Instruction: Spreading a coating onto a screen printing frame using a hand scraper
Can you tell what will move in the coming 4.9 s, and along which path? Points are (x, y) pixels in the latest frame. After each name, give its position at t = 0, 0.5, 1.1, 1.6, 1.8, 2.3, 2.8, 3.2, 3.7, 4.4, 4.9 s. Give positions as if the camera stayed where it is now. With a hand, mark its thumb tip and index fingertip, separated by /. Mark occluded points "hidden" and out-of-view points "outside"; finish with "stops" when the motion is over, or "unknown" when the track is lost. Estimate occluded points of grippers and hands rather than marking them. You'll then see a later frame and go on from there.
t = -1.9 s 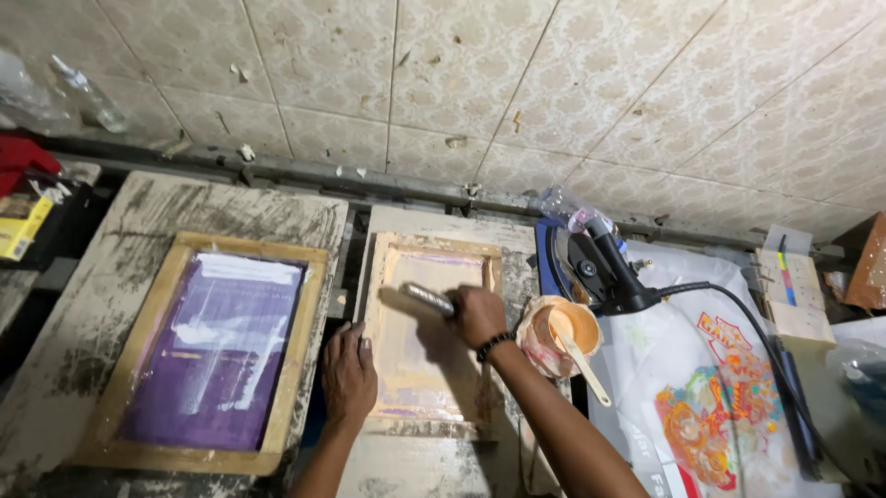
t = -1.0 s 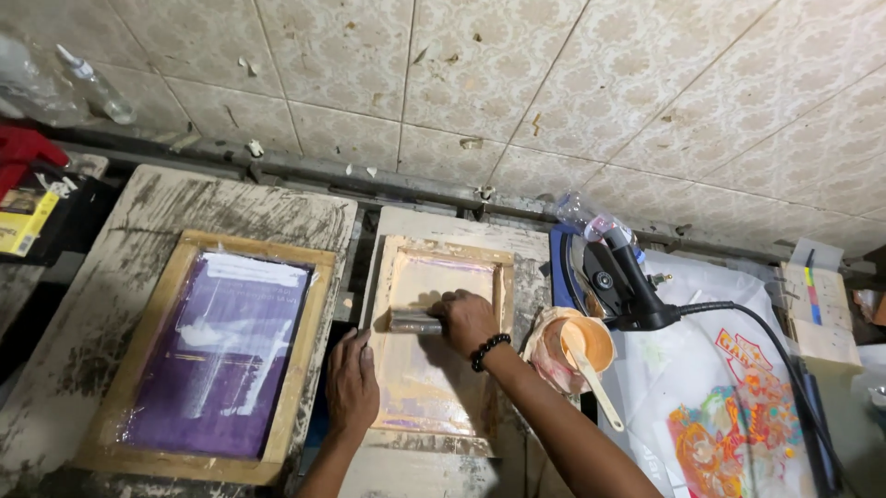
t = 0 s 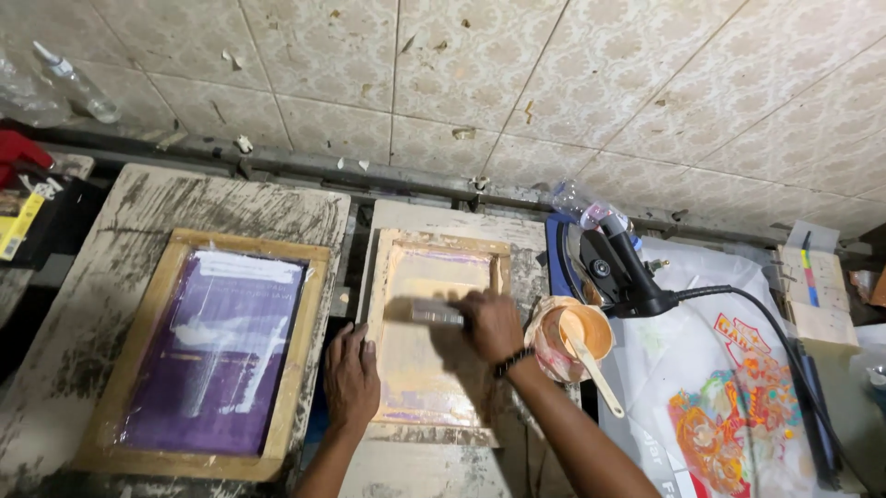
metal hand scraper (squeegee): (440, 314) (441, 323) (451, 352) (429, 371) (430, 361) (433, 271) (433, 286) (441, 305) (431, 334) (436, 343) (439, 317)
right hand: (464, 299)/(451, 294) (466, 313)/(457, 315) (470, 370)/(470, 355) (444, 385)/(448, 368) (445, 374)/(448, 358) (453, 288)/(435, 253) (453, 292)/(446, 273) (460, 296)/(451, 290) (454, 324)/(447, 323) (460, 333)/(446, 326) (459, 314)/(455, 309)

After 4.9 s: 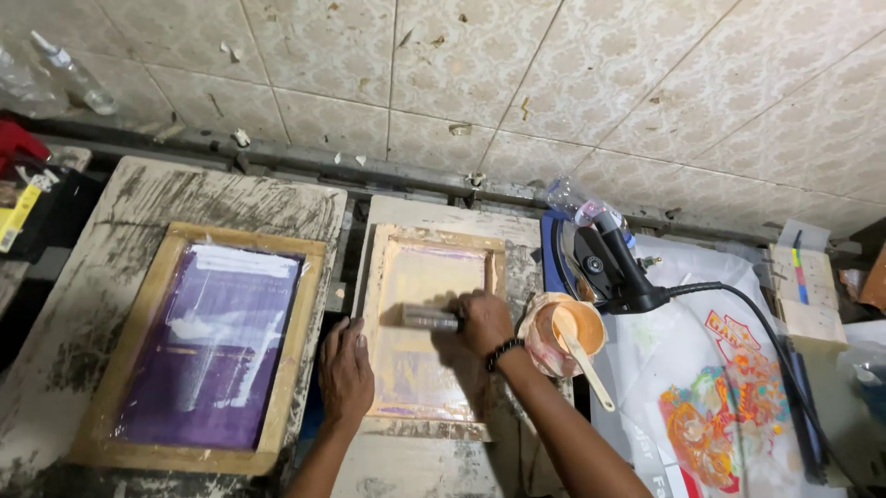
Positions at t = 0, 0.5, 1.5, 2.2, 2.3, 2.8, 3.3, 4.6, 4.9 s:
metal hand scraper (squeegee): (433, 318) (429, 296) (415, 365) (429, 354) (436, 310) (434, 337) (432, 300) (426, 325) (423, 351)
right hand: (453, 315)/(450, 310) (446, 302)/(442, 287) (435, 356)/(432, 355) (454, 342)/(441, 336) (456, 296)/(449, 296) (457, 329)/(453, 329) (450, 306)/(446, 290) (447, 317)/(439, 314) (443, 342)/(434, 332)

